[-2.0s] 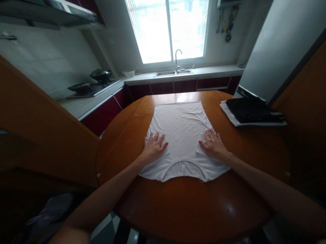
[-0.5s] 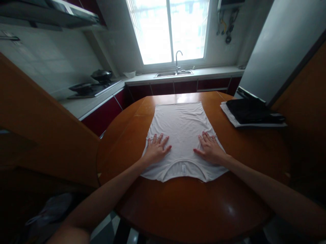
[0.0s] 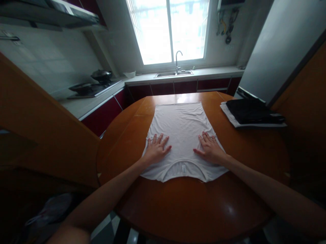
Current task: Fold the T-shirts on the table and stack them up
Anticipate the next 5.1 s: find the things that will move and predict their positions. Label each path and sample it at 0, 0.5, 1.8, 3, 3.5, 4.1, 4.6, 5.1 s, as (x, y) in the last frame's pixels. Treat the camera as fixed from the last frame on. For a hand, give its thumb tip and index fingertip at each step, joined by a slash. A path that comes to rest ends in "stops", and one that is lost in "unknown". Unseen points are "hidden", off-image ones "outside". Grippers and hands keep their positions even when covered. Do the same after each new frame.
white T-shirt: (182, 138) (182, 138) (182, 138) (182, 138) (182, 142) (181, 140) (181, 133) (180, 129)
right hand: (194, 149)/(199, 136) (194, 149)/(199, 136) (213, 177)/(209, 177) (227, 169)/(220, 167) (230, 176)/(224, 176) (224, 147)/(220, 148) (210, 131)/(210, 132) (206, 124)/(207, 125)

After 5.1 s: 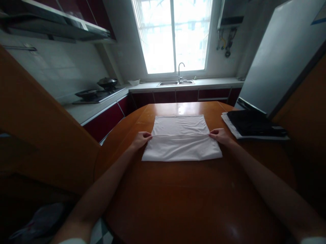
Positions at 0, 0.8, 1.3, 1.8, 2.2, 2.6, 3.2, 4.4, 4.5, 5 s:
left hand: (155, 137)/(152, 136) (154, 134)/(154, 130) (168, 146)/(167, 138) (171, 146)/(170, 137) (170, 144)/(169, 136) (172, 147)/(173, 137) (176, 155)/(180, 145) (165, 141)/(167, 135) (167, 141)/(168, 136) (168, 143)/(169, 136)
right hand: (208, 134)/(209, 135) (209, 130)/(209, 130) (195, 144)/(197, 136) (191, 143)/(193, 135) (195, 140)/(197, 133) (192, 143)/(193, 134) (184, 152)/(184, 141) (197, 139)/(197, 132) (194, 140)/(194, 134) (192, 142)/(193, 134)

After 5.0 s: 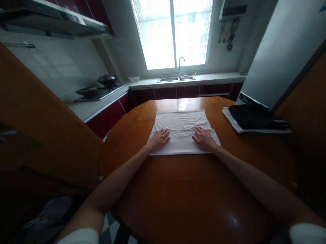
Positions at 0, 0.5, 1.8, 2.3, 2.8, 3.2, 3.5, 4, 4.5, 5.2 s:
white T-shirt: (182, 134) (182, 134) (182, 134) (182, 134) (182, 134) (182, 135) (184, 145) stops
left hand: (170, 138)/(170, 132) (170, 137)/(171, 130) (165, 138)/(165, 131) (160, 134)/(160, 128) (144, 158)/(152, 154) (145, 156)/(149, 157) (141, 173)/(145, 175) (157, 138)/(156, 140) (158, 144)/(154, 145) (157, 143)/(154, 146)
right hand: (193, 137)/(194, 129) (193, 136)/(193, 128) (200, 134)/(200, 127) (204, 129)/(203, 124) (219, 152)/(216, 150) (222, 152)/(220, 154) (232, 168)/(231, 172) (209, 135)/(208, 137) (206, 139)/(207, 140) (211, 137)/(216, 142)

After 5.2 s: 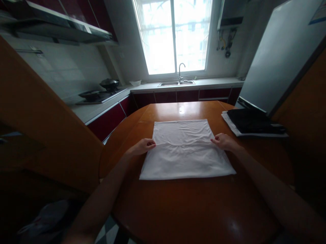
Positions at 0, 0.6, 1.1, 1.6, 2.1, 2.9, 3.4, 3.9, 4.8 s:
left hand: (157, 146)/(154, 148) (156, 143)/(155, 145) (157, 142)/(157, 141) (164, 142)/(165, 143) (173, 149)/(175, 143) (174, 153)/(174, 143) (151, 137)/(151, 139) (154, 145)/(152, 145) (172, 154)/(174, 144)
right hand: (211, 140)/(215, 145) (211, 138)/(212, 140) (211, 137)/(211, 140) (202, 138)/(203, 139) (196, 144)/(193, 142) (197, 146)/(198, 136) (208, 138)/(210, 132) (208, 137)/(210, 131) (196, 149)/(196, 140)

